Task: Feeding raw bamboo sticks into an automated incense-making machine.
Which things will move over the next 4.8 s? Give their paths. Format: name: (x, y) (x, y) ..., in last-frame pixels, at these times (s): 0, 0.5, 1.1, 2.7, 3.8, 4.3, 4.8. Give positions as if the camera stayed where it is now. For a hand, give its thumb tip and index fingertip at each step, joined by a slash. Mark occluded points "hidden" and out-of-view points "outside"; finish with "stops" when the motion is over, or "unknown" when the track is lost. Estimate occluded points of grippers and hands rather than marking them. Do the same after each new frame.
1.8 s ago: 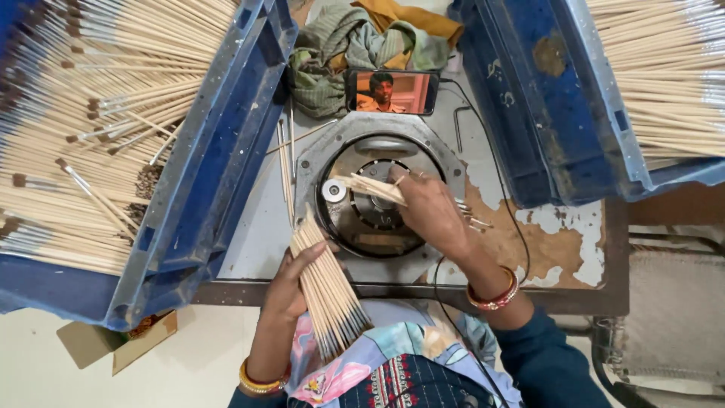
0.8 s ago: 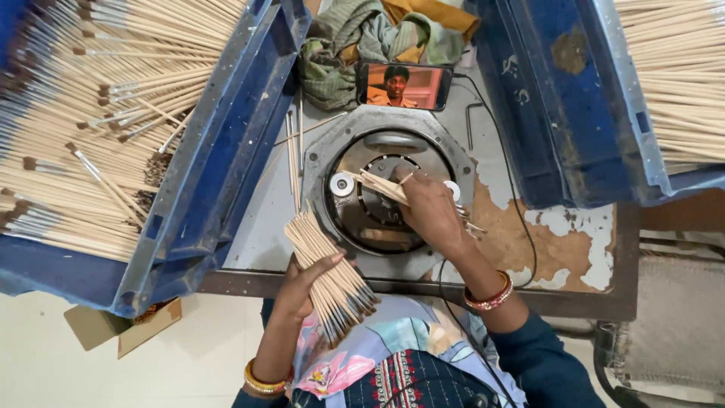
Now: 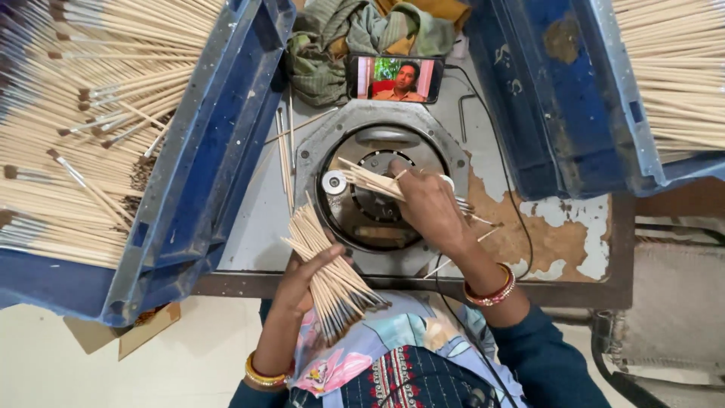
large bundle of wooden paintbrushes: (328, 274) (340, 259) (334, 253) (286, 231) (283, 214) (276, 263) (301, 253)
small bunch of wooden paintbrushes: (394, 188) (403, 192) (414, 194) hidden hidden hidden hidden
single wooden paintbrush: (462, 252) (462, 252) (462, 252) (462, 252) (314, 243) hidden hidden
left hand: (332, 250)/(328, 235) (353, 253)/(348, 227) (351, 253)/(341, 229) (291, 214)/(281, 203) (286, 198)/(285, 194) (271, 246)/(275, 237) (304, 238)/(308, 228)
right hand: (406, 194)/(396, 171) (381, 214)/(389, 212) (386, 201)/(391, 199) (633, 103)/(641, 95) (331, 250)/(335, 243) unknown

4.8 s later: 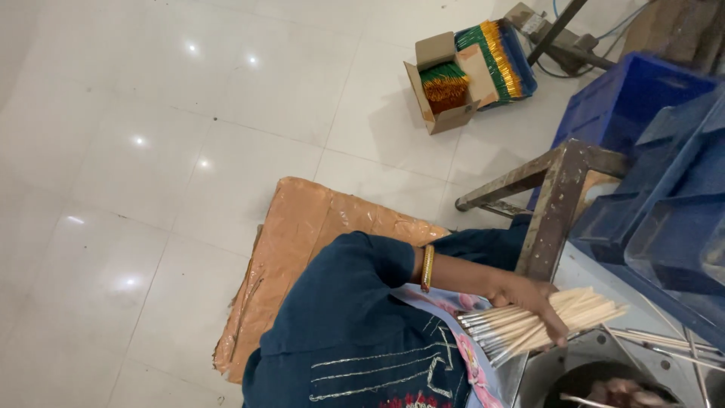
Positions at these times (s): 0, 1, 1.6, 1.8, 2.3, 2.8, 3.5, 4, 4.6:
large bundle of wooden paintbrushes: (532, 323) (541, 379) (543, 401) (532, 374) (510, 355) (552, 380) (565, 393) (529, 360) (527, 367)
left hand: (562, 343)/(563, 339) (559, 403)/(570, 392) outside (569, 394)/(562, 386) (531, 373)/(539, 361) outside/(574, 403) outside (556, 381)/(561, 369) (573, 391)/(571, 382)

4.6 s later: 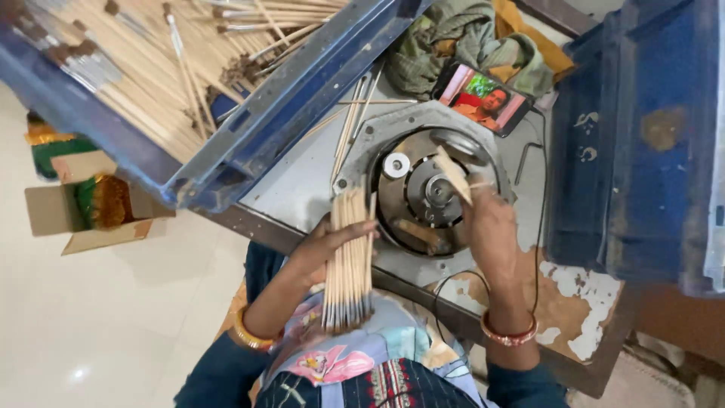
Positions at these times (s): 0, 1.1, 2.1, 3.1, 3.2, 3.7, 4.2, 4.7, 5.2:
large bundle of wooden paintbrushes: (349, 261) (338, 264) (366, 235) (356, 239) (348, 264) (373, 237) (336, 256) (358, 244) (359, 243)
small bunch of wooden paintbrushes: (458, 181) (457, 197) (395, 235) (478, 176) (458, 182) (407, 239) (448, 182) (459, 183) (427, 214)
left hand: (368, 231)/(369, 221) (358, 252)/(355, 237) (383, 250)/(385, 225) (377, 238)/(374, 222) (363, 240)/(362, 226) (390, 249)/(389, 230) (353, 243)/(351, 232) (378, 238)/(375, 230) (378, 246)/(375, 227)
right hand: (474, 199)/(475, 183) (461, 212)/(457, 189) (420, 246)/(418, 231) (483, 198)/(487, 188) (470, 199)/(476, 179) (425, 248)/(428, 232) (459, 194)/(461, 174) (478, 202)/(483, 189) (440, 225)/(443, 207)

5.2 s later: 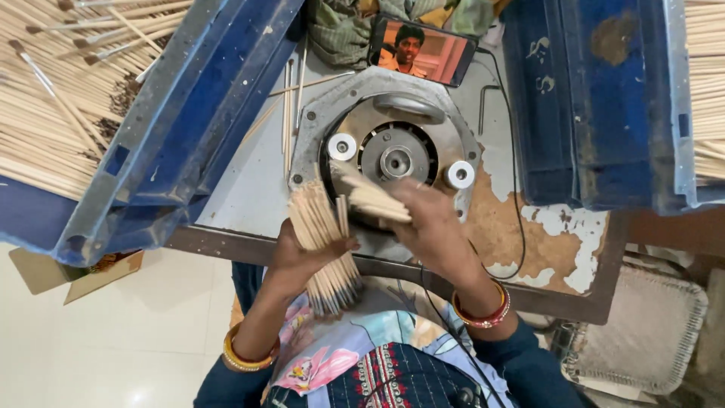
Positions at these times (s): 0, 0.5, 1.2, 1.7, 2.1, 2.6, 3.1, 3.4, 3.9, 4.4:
large bundle of wooden paintbrushes: (325, 247) (331, 278) (313, 262) (325, 283) (313, 250) (317, 263) (314, 279) (313, 274) (315, 275) (324, 252)
small bunch of wooden paintbrushes: (383, 204) (363, 260) (452, 150) (458, 160) (475, 170) (420, 181) (401, 179) (407, 187) (403, 178) (365, 242)
left hand: (344, 246)/(338, 226) (361, 276)/(353, 245) (325, 252)/(327, 230) (341, 280)/(344, 255) (342, 247)/(339, 232) (338, 253)/(334, 239) (325, 253)/(323, 242) (330, 260)/(327, 245) (321, 239)/(323, 233) (349, 256)/(344, 228)
right hand: (400, 212)/(397, 193) (371, 265)/(377, 243) (449, 179)/(460, 180) (412, 191)/(417, 187) (455, 193)/(450, 178) (403, 190)/(401, 173) (417, 185)/(413, 169) (409, 194)/(398, 178) (421, 181)/(416, 160) (381, 250)/(374, 229)

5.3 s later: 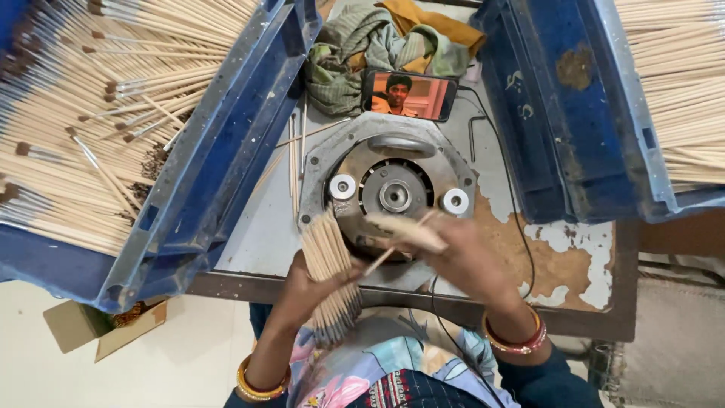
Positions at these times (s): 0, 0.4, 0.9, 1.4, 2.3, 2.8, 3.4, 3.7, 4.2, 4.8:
large bundle of wooden paintbrushes: (331, 278) (321, 298) (318, 269) (321, 282) (327, 278) (324, 300) (325, 289) (318, 292) (313, 269) (331, 277)
small bunch of wooden paintbrushes: (413, 232) (392, 198) (417, 190) (379, 217) (355, 266) (398, 201) (399, 202) (393, 197) (404, 198) (354, 266)
left hand: (355, 276)/(351, 256) (326, 276)/(330, 267) (345, 261)/(342, 252) (341, 271)/(335, 254) (350, 274)/(343, 254) (330, 276)/(335, 269) (336, 264)/(336, 255) (333, 283)/(332, 272) (335, 259)/(334, 252) (355, 278)/(349, 259)
right hand: (410, 255)/(406, 243) (404, 201)/(399, 184) (418, 214)/(414, 197) (385, 227)/(380, 211) (383, 255)/(372, 236) (414, 210)/(403, 187) (421, 209)/(412, 189) (410, 207)/(402, 189) (420, 219)/(408, 197) (389, 256)/(375, 238)

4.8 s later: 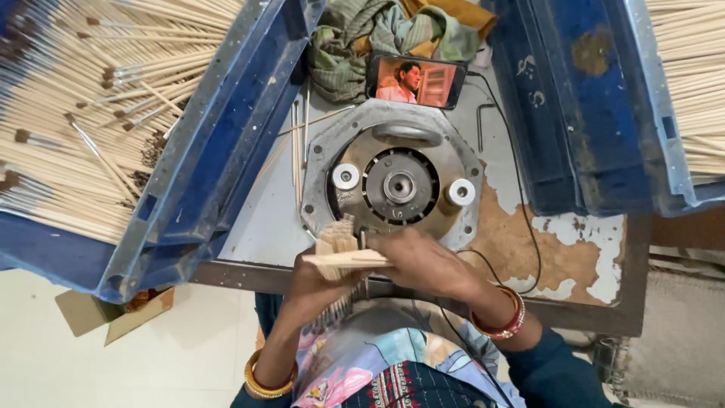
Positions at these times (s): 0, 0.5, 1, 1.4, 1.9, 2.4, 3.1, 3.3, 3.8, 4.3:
large bundle of wooden paintbrushes: (336, 270) (329, 288) (329, 265) (327, 286) (331, 267) (334, 277) (334, 281) (333, 284) (339, 266) (337, 264)
small bunch of wooden paintbrushes: (360, 260) (402, 192) (441, 216) (398, 191) (420, 197) (381, 229) (405, 197) (400, 195) (409, 200) (395, 209)
left hand: (361, 271)/(355, 252) (337, 266)/(340, 258) (355, 265)/(352, 249) (338, 271)/(336, 258) (351, 257)/(350, 248) (352, 272)/(346, 252) (350, 263)/(344, 252) (350, 272)/(343, 256) (359, 261)/(352, 245) (362, 270)/(349, 247)
right hand: (396, 249)/(381, 231) (418, 199)/(411, 175) (420, 236)/(411, 219) (419, 202)/(410, 180) (421, 220)/(420, 195) (391, 233)/(385, 212) (424, 202)/(420, 180) (419, 200)/(412, 173) (384, 222)/(393, 220) (370, 228)/(379, 229)

